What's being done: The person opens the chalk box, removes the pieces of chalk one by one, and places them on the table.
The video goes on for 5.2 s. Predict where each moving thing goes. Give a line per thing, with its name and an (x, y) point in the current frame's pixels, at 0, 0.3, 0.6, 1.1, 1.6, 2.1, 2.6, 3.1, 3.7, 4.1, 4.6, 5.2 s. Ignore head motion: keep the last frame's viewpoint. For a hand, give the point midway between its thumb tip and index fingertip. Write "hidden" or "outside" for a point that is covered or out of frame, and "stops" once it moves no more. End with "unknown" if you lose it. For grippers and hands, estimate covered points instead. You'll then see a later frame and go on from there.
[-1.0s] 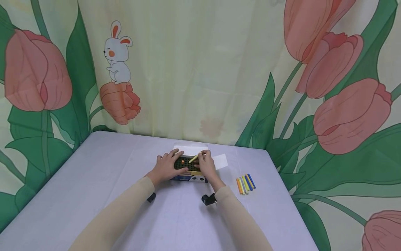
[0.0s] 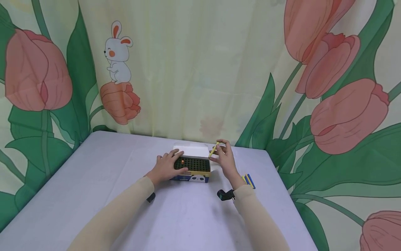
pale yellow chalk stick: (214, 149) (226, 149) (233, 148) (239, 159) (237, 172) (238, 179) (237, 181) (238, 181) (237, 182) (237, 185) stops
right hand: (219, 143) (232, 143) (239, 145) (244, 154) (238, 170) (237, 181) (236, 183) (237, 183) (236, 182) (239, 178) (234, 156) (211, 142)

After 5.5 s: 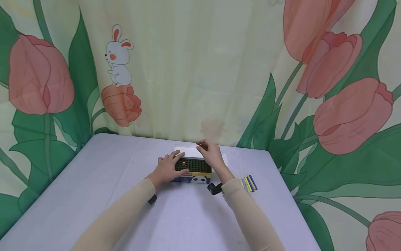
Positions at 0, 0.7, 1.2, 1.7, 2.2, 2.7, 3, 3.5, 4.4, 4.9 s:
orange chalk stick: (184, 164) (184, 164) (184, 161) (184, 161) (185, 161) (186, 161) (187, 160) (188, 159) (189, 157) (194, 157)
right hand: (199, 146) (185, 164) (185, 164) (185, 164) (186, 162) (187, 162) (187, 161) (188, 159) (194, 154) (198, 152)

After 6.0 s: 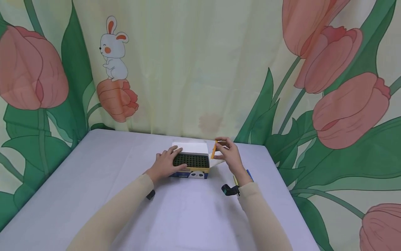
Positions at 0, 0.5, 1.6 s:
orange chalk stick: (214, 150) (226, 158) (235, 185)
right hand: (218, 142) (229, 150) (234, 179)

